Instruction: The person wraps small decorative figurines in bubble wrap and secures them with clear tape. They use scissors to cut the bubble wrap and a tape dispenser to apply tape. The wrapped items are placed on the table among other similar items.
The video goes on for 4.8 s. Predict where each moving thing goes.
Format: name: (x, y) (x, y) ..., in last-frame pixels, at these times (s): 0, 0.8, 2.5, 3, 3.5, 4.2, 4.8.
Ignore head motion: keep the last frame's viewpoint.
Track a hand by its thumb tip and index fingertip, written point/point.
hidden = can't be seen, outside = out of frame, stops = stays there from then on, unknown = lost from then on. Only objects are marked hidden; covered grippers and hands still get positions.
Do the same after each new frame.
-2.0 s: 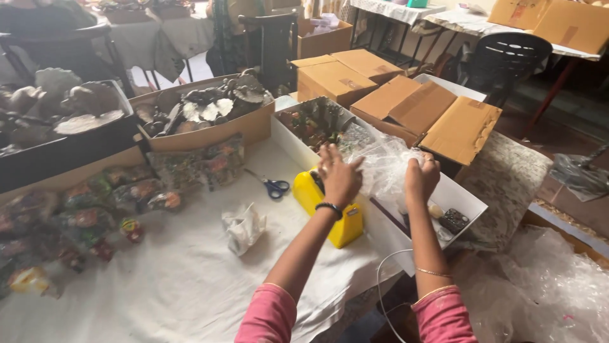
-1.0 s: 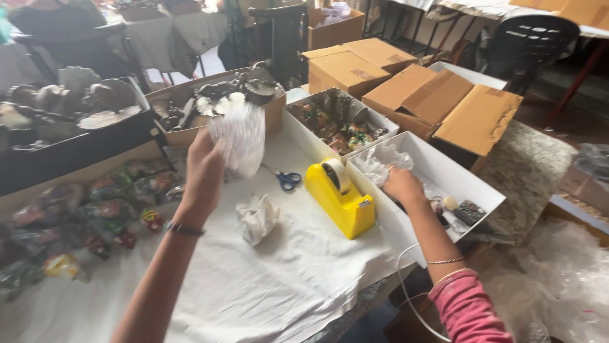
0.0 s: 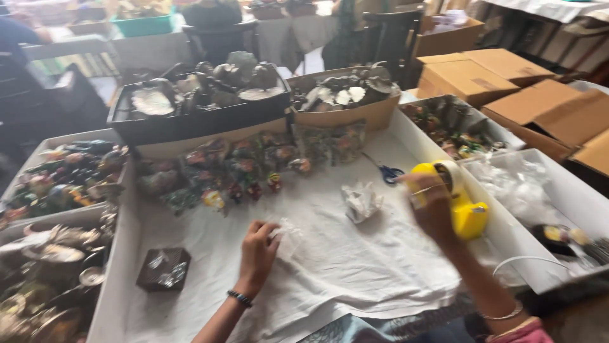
small clear bubble wrap sheet: (286, 238) (273, 248) (307, 249) (318, 255) (298, 251) (302, 248) (291, 250)
silver leaf-shaped metal ornament: hidden hidden (285, 37) (557, 219) outside hidden hidden
left hand: (280, 236)/(279, 227) (248, 235)/(245, 230) (299, 251)/(302, 241) (311, 254)/(314, 242) (294, 258)/(296, 243) (295, 250)/(294, 231) (291, 265)/(279, 233)
right hand: (406, 192)/(400, 181) (299, 262)/(291, 254) (327, 45)/(323, 45) unknown

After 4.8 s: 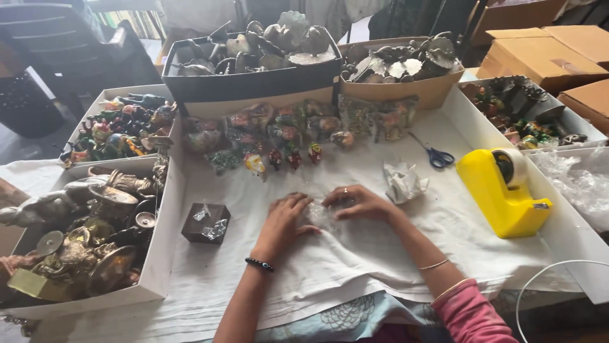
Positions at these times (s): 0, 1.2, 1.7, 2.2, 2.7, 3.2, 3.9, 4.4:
small clear bubble wrap sheet: (319, 213) (325, 210) (315, 208) (313, 208) (335, 209) stops
small dark painted figurine: (275, 159) (275, 159) (275, 159) (269, 156) (329, 200) (323, 204) (322, 203) (318, 194)
left hand: (318, 228)/(309, 196) (310, 217)/(305, 210) (298, 193)/(293, 189) (269, 157)/(271, 162) (323, 206)/(320, 201) (318, 224)/(312, 195) (321, 217)/(324, 190) (317, 199)/(316, 184)
right hand: (334, 219)/(324, 206) (341, 213)/(340, 203) (343, 205)/(336, 200) stops

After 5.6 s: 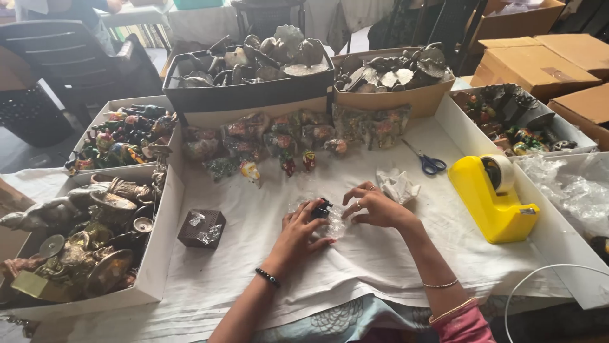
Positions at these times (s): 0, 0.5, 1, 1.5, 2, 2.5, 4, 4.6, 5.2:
small clear bubble wrap sheet: (333, 222) (308, 204) (320, 206) (321, 210) (324, 209) (325, 215) stops
left hand: (332, 243)/(326, 225) (323, 222)/(320, 216) (314, 206)/(295, 186) (318, 211)/(295, 173) (318, 205)/(312, 196) (321, 211)/(326, 209) (325, 225)/(327, 213) (320, 223)/(322, 211) (322, 225)/(323, 212)
right hand: (354, 224)/(342, 220) (335, 219)/(330, 212) (326, 202)/(328, 202) (326, 203)/(328, 190) (326, 203)/(330, 189) (330, 210)/(328, 198) (216, 207)/(224, 203) (518, 192)/(532, 193) (519, 203)/(525, 201)

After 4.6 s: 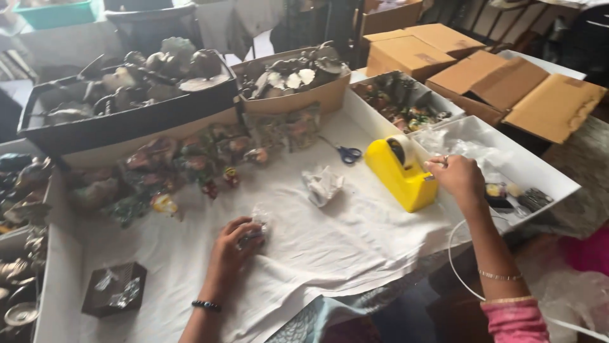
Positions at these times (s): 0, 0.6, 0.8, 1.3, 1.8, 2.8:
strip of clear tape: hidden (424, 164) (421, 164) (426, 165) (431, 179) (311, 210)
right hand: (425, 164)/(435, 162) (428, 173)/(432, 170) (424, 173)/(430, 171) (433, 175)/(443, 159) (434, 185)/(442, 170) (319, 209)/(313, 212)

